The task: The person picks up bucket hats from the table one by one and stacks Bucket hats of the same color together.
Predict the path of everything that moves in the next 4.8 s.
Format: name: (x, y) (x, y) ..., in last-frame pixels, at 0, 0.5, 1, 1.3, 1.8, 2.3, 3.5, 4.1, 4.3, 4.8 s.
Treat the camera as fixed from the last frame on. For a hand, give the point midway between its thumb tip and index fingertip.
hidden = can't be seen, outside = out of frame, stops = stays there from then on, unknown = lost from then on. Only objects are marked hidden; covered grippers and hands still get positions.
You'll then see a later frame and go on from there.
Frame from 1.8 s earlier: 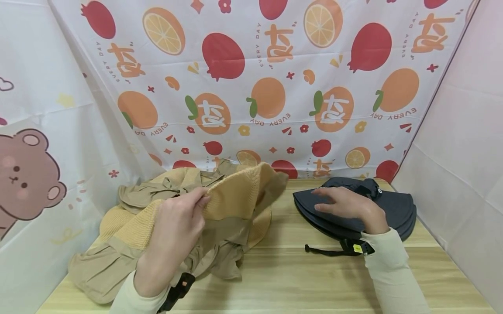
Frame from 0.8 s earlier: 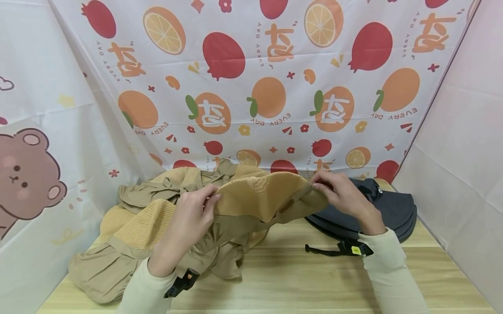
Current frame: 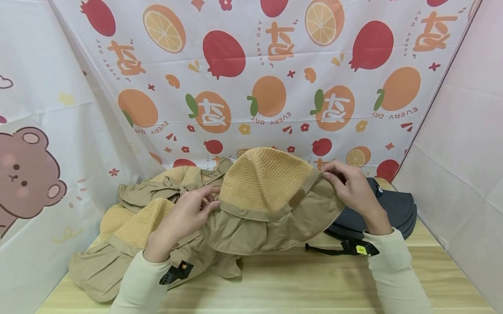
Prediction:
tan bucket hat with straw crown: (269, 202) (267, 209) (265, 231) (269, 237) (273, 240) stops
left hand: (207, 198) (206, 204) (206, 214) (213, 218) (221, 219) (222, 221) (221, 220) (234, 193) (243, 190) (252, 191)
right hand: (310, 175) (305, 189) (301, 220) (305, 227) (310, 231) (310, 231) (292, 236) (290, 228) stops

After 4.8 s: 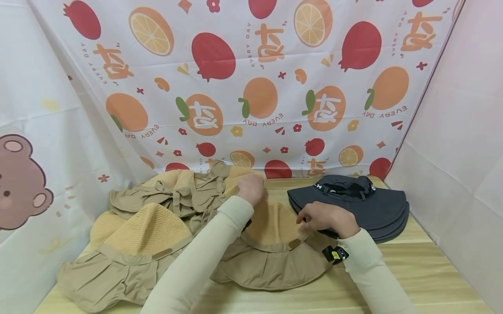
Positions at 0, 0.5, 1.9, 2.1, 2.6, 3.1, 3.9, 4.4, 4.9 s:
tan bucket hat with straw crown: (270, 246) (270, 246) (270, 257) (271, 254) stops
tan bucket hat with straw crown: (232, 183) (228, 179) (207, 178) (206, 176) (210, 174) (226, 167) (245, 181) (249, 184) (255, 183)
left hand: (246, 193) (233, 172) (188, 153) (185, 152) (182, 153) (195, 150) (204, 163) (202, 165) (206, 167)
right hand: (285, 229) (284, 230) (295, 225) (299, 222) (298, 226) (285, 205) (282, 174) (285, 185) (290, 178)

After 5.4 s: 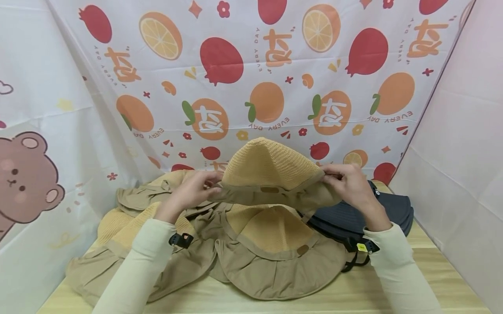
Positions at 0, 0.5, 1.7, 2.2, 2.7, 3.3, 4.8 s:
tan bucket hat with straw crown: (270, 179) (271, 184) (279, 226) (281, 236) (281, 239) (281, 240) (277, 243)
left hand: (209, 188) (197, 199) (203, 226) (205, 228) (208, 231) (226, 229) (241, 237)
right hand: (305, 175) (309, 179) (320, 216) (319, 224) (321, 229) (299, 224) (283, 236)

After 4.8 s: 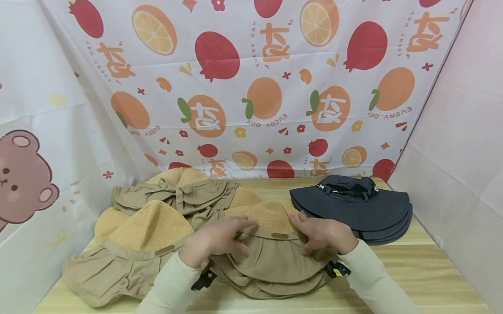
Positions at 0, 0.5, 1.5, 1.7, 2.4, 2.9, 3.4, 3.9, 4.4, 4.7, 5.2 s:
tan bucket hat with straw crown and bow: (238, 203) (238, 203) (240, 201) (240, 197) (234, 183) (234, 151) (239, 149) (260, 153) (275, 171) (274, 182) (277, 192)
left hand: (238, 236) (229, 193) (225, 185) (225, 177) (210, 147) (201, 122) (205, 121) (218, 122) (227, 143) (221, 153) (217, 178)
right hand: (281, 234) (286, 225) (289, 229) (288, 232) (287, 250) (281, 250) (279, 248) (281, 229) (302, 181) (307, 183) (315, 173)

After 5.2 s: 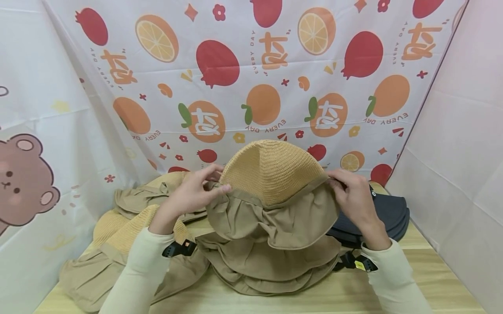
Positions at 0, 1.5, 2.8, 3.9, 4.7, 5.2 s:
tan bucket hat with straw crown and bow: (272, 194) (267, 222) (271, 235) (269, 235) stops
left hand: (216, 181) (201, 209) (210, 220) (231, 222) (239, 239) (237, 240)
right hand: (312, 177) (307, 207) (307, 224) (273, 218) (266, 229) (266, 229)

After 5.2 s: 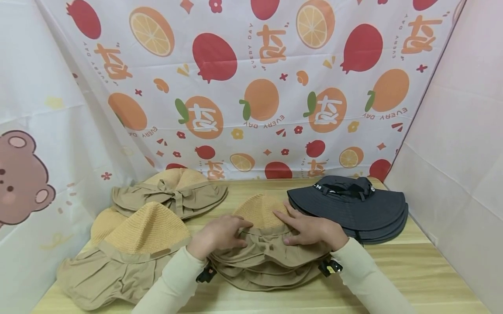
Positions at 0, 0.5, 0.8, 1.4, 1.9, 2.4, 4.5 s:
right hand: (265, 226) (265, 226) (267, 228) (283, 240) (283, 246) (283, 246) (297, 236)

